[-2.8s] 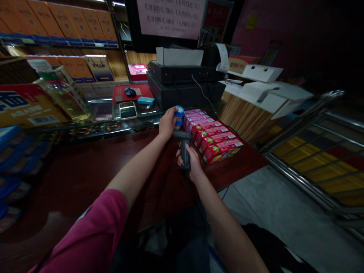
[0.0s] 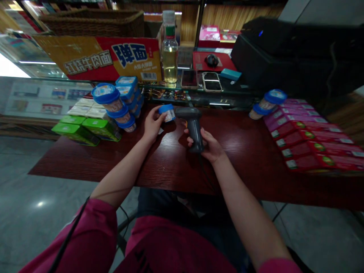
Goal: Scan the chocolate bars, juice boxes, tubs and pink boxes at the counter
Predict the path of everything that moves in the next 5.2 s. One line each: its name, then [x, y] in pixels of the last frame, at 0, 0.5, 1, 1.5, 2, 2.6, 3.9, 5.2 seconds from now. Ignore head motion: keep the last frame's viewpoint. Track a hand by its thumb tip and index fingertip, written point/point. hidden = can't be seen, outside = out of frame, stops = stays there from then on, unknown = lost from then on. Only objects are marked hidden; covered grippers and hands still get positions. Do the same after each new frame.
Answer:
black handheld barcode scanner: [193, 127] [254, 137] [276, 138] [273, 138] [181, 135] [181, 129] [191, 128] [286, 149]
round tub with blue lid: [167, 114] [225, 95] [285, 83] stops
round tub with blue lid: [108, 98] [108, 98] [108, 98] [108, 98] [108, 98] [108, 97] [165, 115] [264, 120]
left hand: [166, 114]/[162, 107] [223, 104]/[220, 90] [278, 91]/[285, 76] [249, 106]/[255, 83] [120, 132]/[96, 124] [118, 107]/[91, 81] [164, 116]/[164, 112] [259, 125]/[273, 117]
right hand: [197, 128]/[191, 126] [260, 141]/[249, 136] [284, 143]/[268, 136] [281, 144]/[266, 135] [186, 139]/[177, 134] [184, 133]/[176, 130] [196, 128]/[186, 127] [293, 154]/[276, 147]

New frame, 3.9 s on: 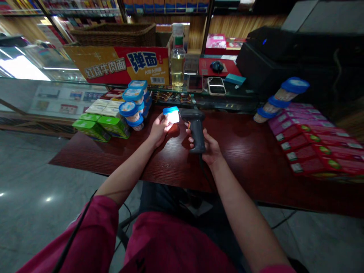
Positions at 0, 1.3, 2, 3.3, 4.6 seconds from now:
black handheld barcode scanner: [196, 127] [289, 151] [207, 127] [195, 122] [294, 157]
round tub with blue lid: [172, 115] [269, 124] stops
round tub with blue lid: [130, 112] [130, 112] [130, 112] [173, 114] [291, 112]
left hand: [170, 116]/[171, 113] [263, 128]/[278, 120] [159, 129]/[157, 117] [172, 113]/[168, 106] [281, 118]/[288, 105]
right hand: [200, 128]/[191, 126] [296, 155]/[280, 148] [212, 129]/[202, 127] [200, 122]/[191, 123] [295, 160]/[287, 153]

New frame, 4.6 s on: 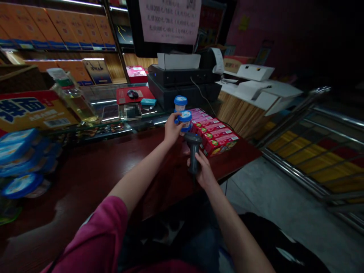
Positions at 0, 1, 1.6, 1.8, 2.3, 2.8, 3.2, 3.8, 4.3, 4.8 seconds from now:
black handheld barcode scanner: [194, 150] [146, 155] [103, 166] [106, 165] [107, 160] [107, 160] [109, 157] [163, 143] [195, 148] [192, 148]
round tub with blue lid: [27, 187] [27, 187] [58, 176] [70, 173] [78, 155] [81, 152] [80, 154] [117, 137] [187, 110] [187, 111]
left hand: [182, 124]/[181, 115] [92, 170]/[86, 157] [58, 185]/[59, 176] [71, 184]/[65, 170] [71, 154]/[67, 150] [72, 152]/[71, 149] [73, 153]/[71, 149] [116, 143]/[108, 135] [187, 115]/[182, 105] [174, 121]/[170, 104]
right hand: [194, 153]/[191, 149] [148, 151]/[141, 156] [107, 172]/[100, 171] [108, 171]/[104, 172] [107, 172]/[109, 169] [104, 172]/[107, 167] [107, 170]/[112, 165] [156, 154]/[161, 148] [188, 154]/[192, 150] [185, 157]/[189, 153]

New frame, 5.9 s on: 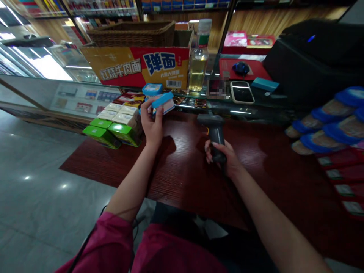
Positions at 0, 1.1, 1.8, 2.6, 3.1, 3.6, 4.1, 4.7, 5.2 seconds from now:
black handheld barcode scanner: [216, 134] [222, 136] outside outside [244, 143] [218, 135] [219, 136] [229, 134] [305, 174]
rectangular tub with light blue lid: [163, 104] [186, 122] [280, 170] [321, 164] stops
rectangular tub with light blue lid: [150, 111] [150, 111] [150, 111] [150, 111] [150, 111] [159, 107] [185, 121] [189, 126] [216, 147]
left hand: [160, 107]/[158, 100] [184, 118]/[182, 119] [275, 179]/[284, 173] [297, 171]/[314, 157] [171, 124]/[165, 105] [162, 113]/[161, 107] [178, 118]/[179, 115] [188, 129]/[186, 123] [213, 156]/[220, 142]
right hand: [212, 143]/[210, 143] [216, 145]/[218, 143] [357, 228]/[350, 219] outside [239, 152]/[235, 151] [216, 143]/[211, 144] [216, 144]/[217, 147] [225, 142]/[225, 144] [295, 184]/[293, 179]

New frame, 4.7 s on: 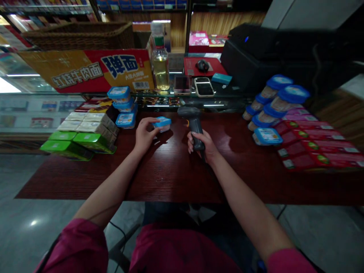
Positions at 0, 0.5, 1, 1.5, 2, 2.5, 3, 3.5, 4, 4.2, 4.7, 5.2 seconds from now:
black handheld barcode scanner: [195, 125] [253, 147] [313, 165] [308, 165] [193, 132] [195, 126] [179, 134] [191, 129] [224, 134] [259, 147] [319, 165] [275, 153]
rectangular tub with light blue lid: [163, 124] [189, 139] [274, 128] [277, 131] stops
rectangular tub with light blue lid: [126, 121] [126, 121] [126, 121] [126, 121] [128, 119] [160, 117] [157, 122] [156, 120] [176, 128] [184, 128] [293, 121] [291, 122]
left hand: [162, 127]/[159, 122] [188, 148]/[192, 134] [269, 135]/[273, 123] [260, 142]/[266, 122] [140, 126]/[127, 114] [150, 115]/[154, 113] [152, 117]/[153, 109] [155, 118]/[153, 117] [174, 137]/[177, 125] [185, 136]/[187, 125] [290, 129]/[296, 117] [218, 129]/[215, 116]
right hand: [192, 132]/[194, 134] [247, 155]/[247, 153] [292, 168]/[296, 169] [290, 169]/[293, 168] [189, 140]/[192, 140] [190, 134]/[191, 136] [174, 144]/[179, 142] [185, 139]/[190, 137] [217, 143]/[221, 141] [247, 156]/[251, 154] [294, 167]/[301, 168] [256, 160]/[260, 159]

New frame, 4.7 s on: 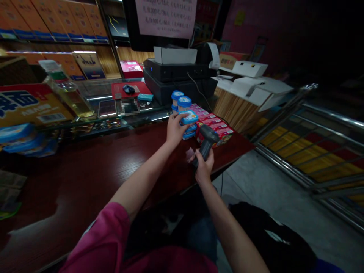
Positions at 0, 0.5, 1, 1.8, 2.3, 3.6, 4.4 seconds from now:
black handheld barcode scanner: [206, 142] [179, 144] [101, 147] [106, 144] [106, 147] [210, 152] [188, 152]
rectangular tub with light blue lid: [16, 135] [16, 135] [14, 138] [74, 142] [82, 143] [179, 154] hidden
left hand: [190, 125]/[188, 116] [145, 139]/[138, 130] [35, 138]/outside [64, 145]/[72, 143] [76, 147]/[81, 142] [174, 160]/[176, 152] [158, 150]/[155, 138]
right hand: [195, 149]/[202, 148] [170, 154]/[175, 152] [94, 158]/[106, 154] [105, 151]/[109, 157] [104, 153]/[106, 152] [205, 163]/[205, 160] [182, 164]/[185, 164]

